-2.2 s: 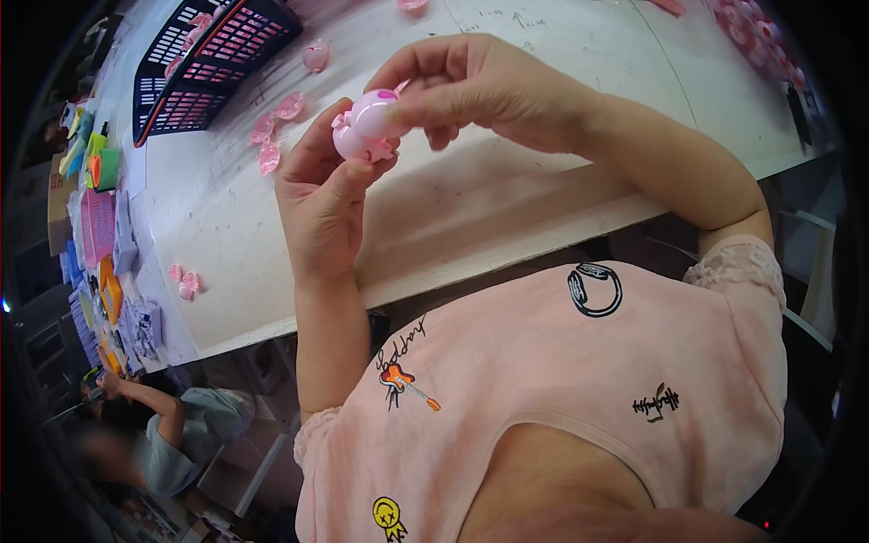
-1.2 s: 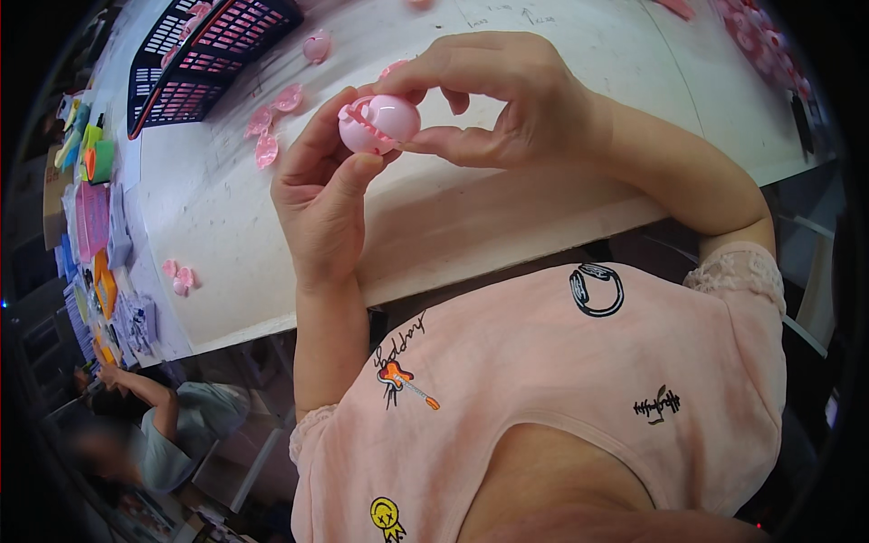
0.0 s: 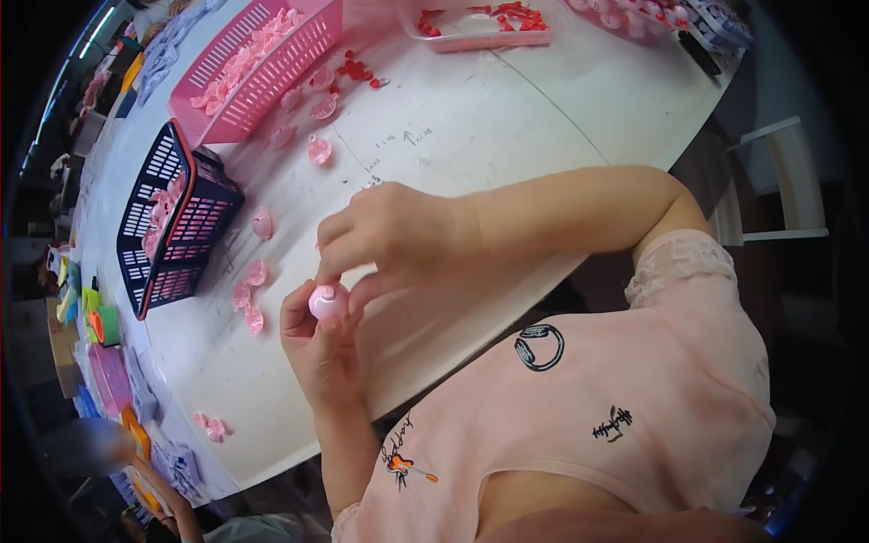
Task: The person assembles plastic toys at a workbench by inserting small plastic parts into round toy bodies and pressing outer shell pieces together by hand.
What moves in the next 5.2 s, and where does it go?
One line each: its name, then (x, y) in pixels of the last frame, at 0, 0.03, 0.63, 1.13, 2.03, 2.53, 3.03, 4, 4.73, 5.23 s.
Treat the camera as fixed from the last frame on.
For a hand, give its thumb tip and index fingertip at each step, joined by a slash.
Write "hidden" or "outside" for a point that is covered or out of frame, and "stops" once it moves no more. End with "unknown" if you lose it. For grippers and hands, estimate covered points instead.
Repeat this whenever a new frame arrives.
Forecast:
round pink toy body: (327, 301) (323, 299) (306, 309) (310, 302) (326, 278) (346, 283) (353, 285) (359, 284) stops
small red plastic cap: hidden hidden hidden hidden (381, 141) (354, 274) (357, 274) (367, 272) (367, 270) (367, 278)
left hand: (320, 318)/(308, 278) (317, 313)/(304, 275) (297, 328)/(290, 282) (299, 321)/(291, 279) (310, 292)/(309, 251) (337, 295)/(335, 250) (349, 299)/(343, 252) (359, 293)/(350, 253) stops
right hand: (355, 293)/(331, 277) (351, 288)/(327, 270) (352, 74)/(352, 73) (363, 126)/(357, 118) (390, 142)/(387, 134) (369, 269)/(350, 266) (373, 268)/(353, 262) (380, 264)/(365, 257) (377, 262)/(364, 247) (379, 279)/(368, 260)

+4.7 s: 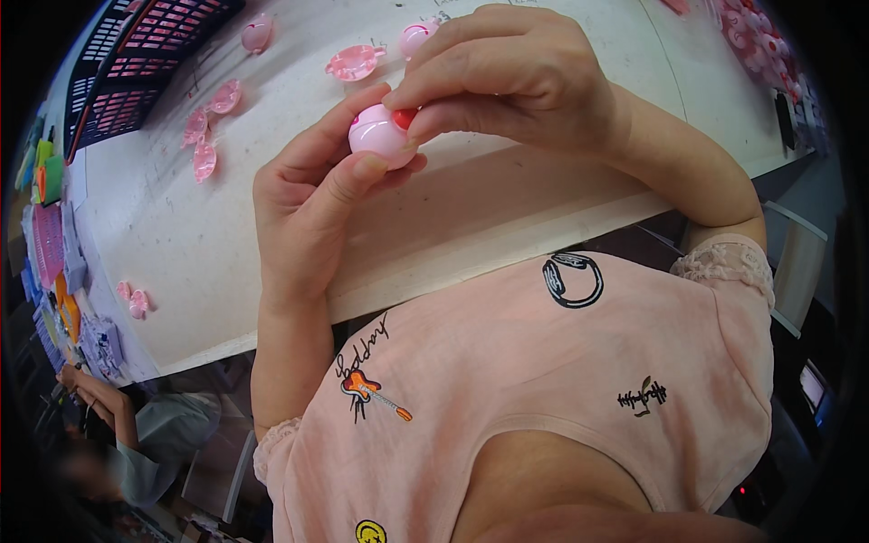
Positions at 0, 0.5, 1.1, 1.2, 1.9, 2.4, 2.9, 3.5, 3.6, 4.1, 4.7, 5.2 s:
round pink toy body: (382, 136) (381, 138) (386, 141) (384, 140) (381, 147) (398, 143) (395, 132) (379, 149) (382, 154) (376, 135) (342, 121) (365, 123)
small red plastic cap: (405, 118) (408, 128) (409, 129) (410, 127) (408, 129) (420, 130) (424, 115) (401, 140) (405, 149) (389, 117) (327, 93) (350, 105)
left hand: (377, 145)/(379, 90) (382, 153)/(380, 94) (386, 153)/(383, 94) (385, 150)/(382, 94) (394, 172)/(378, 99) (413, 173)/(405, 111) (401, 152)/(395, 99) (407, 183)/(369, 98) (410, 188)/(373, 107) (396, 163)/(354, 94) (350, 143)/(327, 69) (382, 152)/(353, 82)
right hand: (422, 112)/(414, 84) (427, 136)/(422, 100) (434, 150)/(432, 106) (427, 128)/(424, 93) (429, 122)/(424, 93) (437, 140)/(435, 110) (433, 131)/(417, 94) (391, 113)/(382, 159) (395, 122)/(383, 157) (388, 98)/(378, 145) (384, 98)/(348, 125) (378, 92)/(367, 129)

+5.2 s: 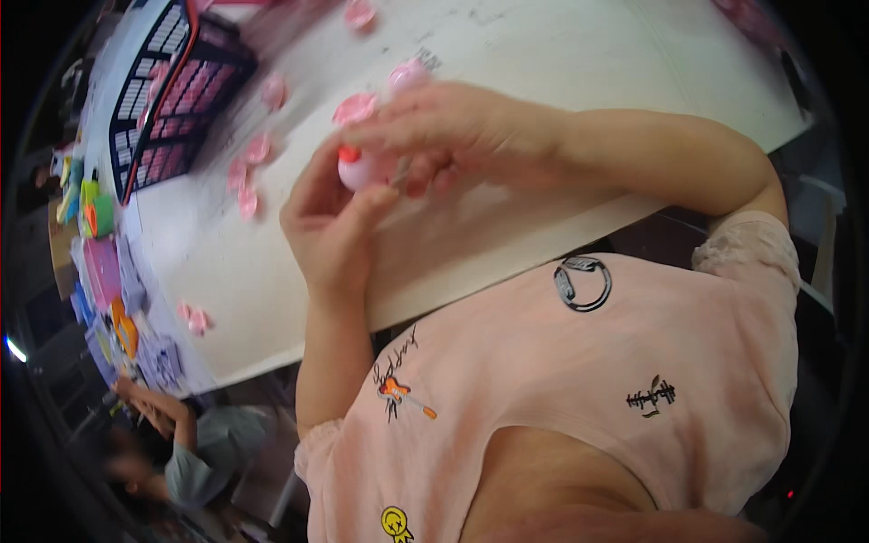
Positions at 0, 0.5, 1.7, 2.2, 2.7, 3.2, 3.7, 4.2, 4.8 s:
round pink toy body: (364, 166) (328, 165) (348, 159) (360, 156) (358, 160) (358, 159) (357, 158) (359, 157) (364, 156)
small red plastic cap: (349, 153) (300, 166) hidden hidden hidden hidden hidden hidden hidden
left hand: (383, 187)/(353, 131) (339, 175)/(309, 138) (347, 167)/(340, 124) (355, 166)/(350, 122) (354, 168)/(348, 123) (356, 170)/(348, 125) (354, 169)/(347, 123) (355, 166)/(351, 123) (358, 164)/(355, 122)
right hand: (360, 144)/(367, 170) outside (408, 130)/(387, 119) (402, 119)/(385, 105) (406, 133)/(381, 125) (407, 128)/(377, 115) (399, 126)/(373, 97) (405, 130)/(385, 113) (409, 122)/(388, 107)

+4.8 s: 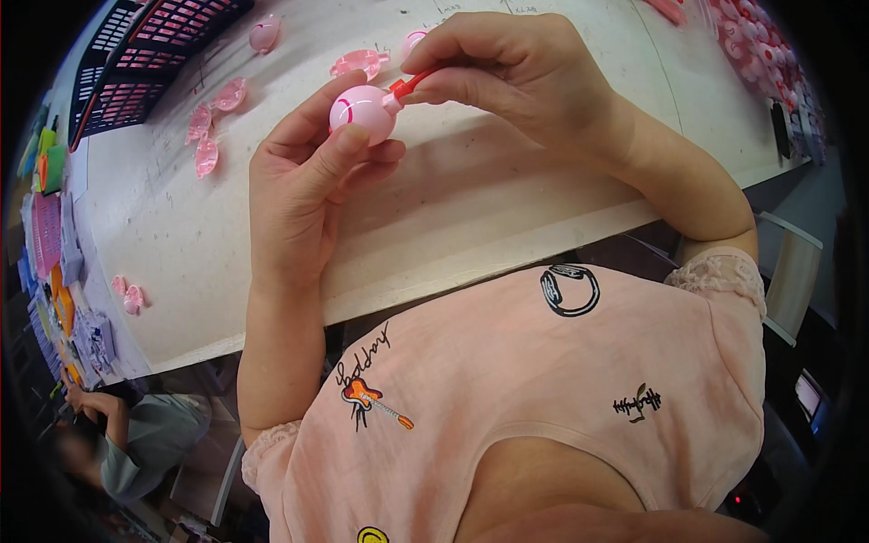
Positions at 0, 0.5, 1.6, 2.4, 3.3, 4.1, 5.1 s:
round pink toy body: (363, 115) (364, 117) (366, 127) (364, 119) (366, 141) hidden hidden
red plastic stem: (406, 86) (408, 96) (407, 111) (405, 107) (399, 131) hidden hidden
left hand: (359, 121)/(358, 76) (364, 122)/(358, 78) (374, 137)/(362, 91) (370, 124)/(359, 81) (376, 151)/(371, 99) (357, 177)/(361, 120) (379, 174)/(387, 128)
right hand: (429, 87)/(410, 64) (431, 101)/(417, 78) (431, 122)/(427, 109) (438, 100)/(438, 105) (425, 139)/(436, 131) unknown

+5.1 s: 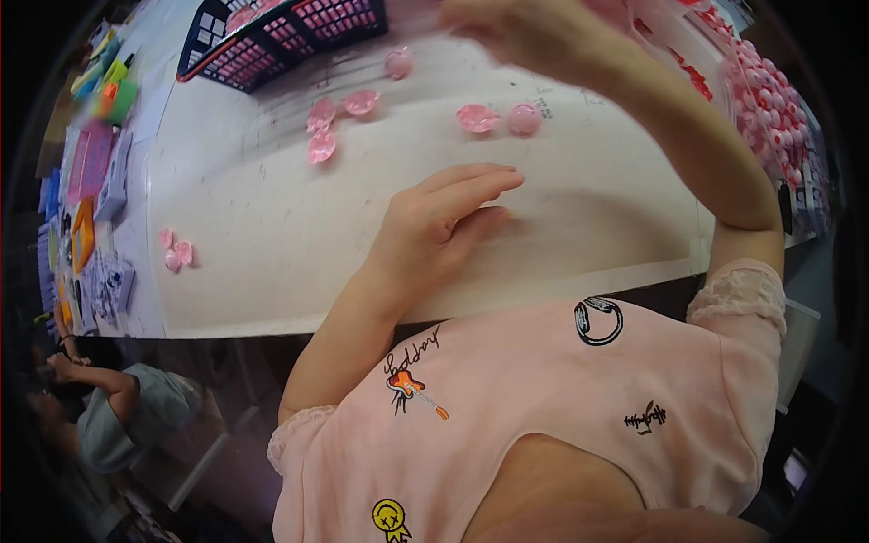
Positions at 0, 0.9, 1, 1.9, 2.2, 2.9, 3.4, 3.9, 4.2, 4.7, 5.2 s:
pink toy shell piece: (322, 147) (413, 96) (428, 98) (381, 131) (387, 135) (402, 130) (405, 135) (456, 174) (462, 170) (473, 182) (462, 167)
pink toy shell piece: (398, 62) (398, 62) (398, 62) (398, 62) (401, 62) (514, 182) (519, 179) (530, 147) (510, 159) (490, 174) (474, 166)
left hand: (490, 209)/(511, 175) (431, 160)/(398, 102) (432, 154)/(400, 99) (370, 138)/(369, 99) (375, 137)/(374, 99) (384, 130)/(393, 99) (395, 137)/(398, 101) (469, 189)/(449, 132) (481, 193)/(458, 134) (480, 201)/(462, 136) (469, 196)/(454, 133)
right hand: (471, 29)/(479, 28) (431, 125)/(422, 115) (448, 131)/(438, 115) (466, 61)/(475, 46) (398, 66)/(414, 45) (517, 183)/(504, 147) (521, 187)/(520, 159) (541, 143)/(519, 130) (530, 157)/(505, 148) (517, 176)/(499, 175) (494, 174)/(491, 173)

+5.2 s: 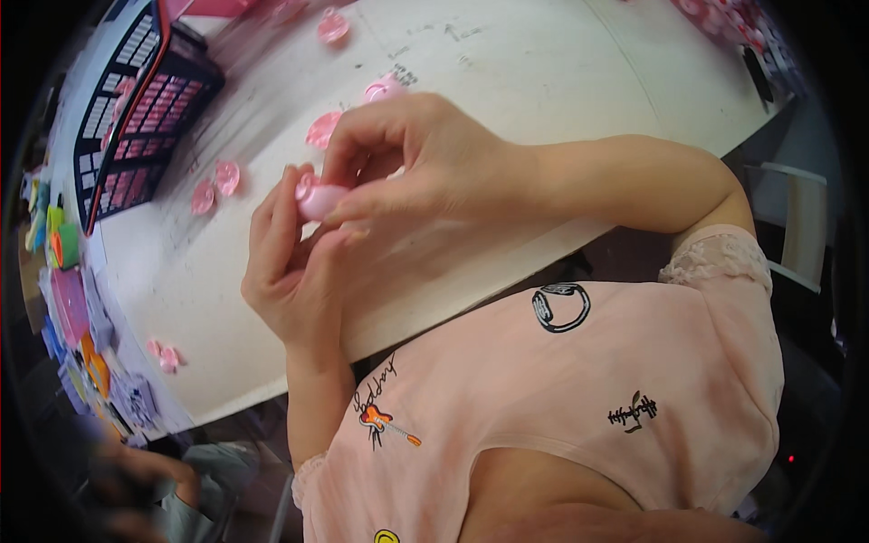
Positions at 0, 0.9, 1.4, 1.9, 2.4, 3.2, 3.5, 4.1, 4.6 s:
pink toy shell piece: (314, 205) (322, 214) (324, 225) (314, 201) (346, 205) (309, 211) (299, 207) (276, 200) (286, 203)
pink toy shell piece: (323, 198) (334, 205) (338, 223) (319, 195) (347, 202) (316, 215) (306, 212) (286, 210) (292, 214)
pink toy shell piece: (333, 26) (333, 26) (333, 26) (333, 26) (333, 26) (339, 20) (331, 68) (385, 141) (314, 168)
left hand: (348, 221)/(297, 170) (340, 223)/(302, 169) (350, 239)/(313, 175) (336, 214)/(298, 165) (368, 211)/(329, 170) (329, 220)/(292, 177) (319, 221)/(288, 177) (288, 216)/(264, 173) (298, 229)/(263, 171)
right hand: (332, 207)/(344, 195) (347, 194)/(340, 189) (355, 211)/(340, 208) (332, 194)/(336, 191) (353, 207)/(369, 197) (328, 28)/(324, 19) (320, 46)/(316, 53) (390, 162)/(397, 116) (344, 180)/(324, 142)

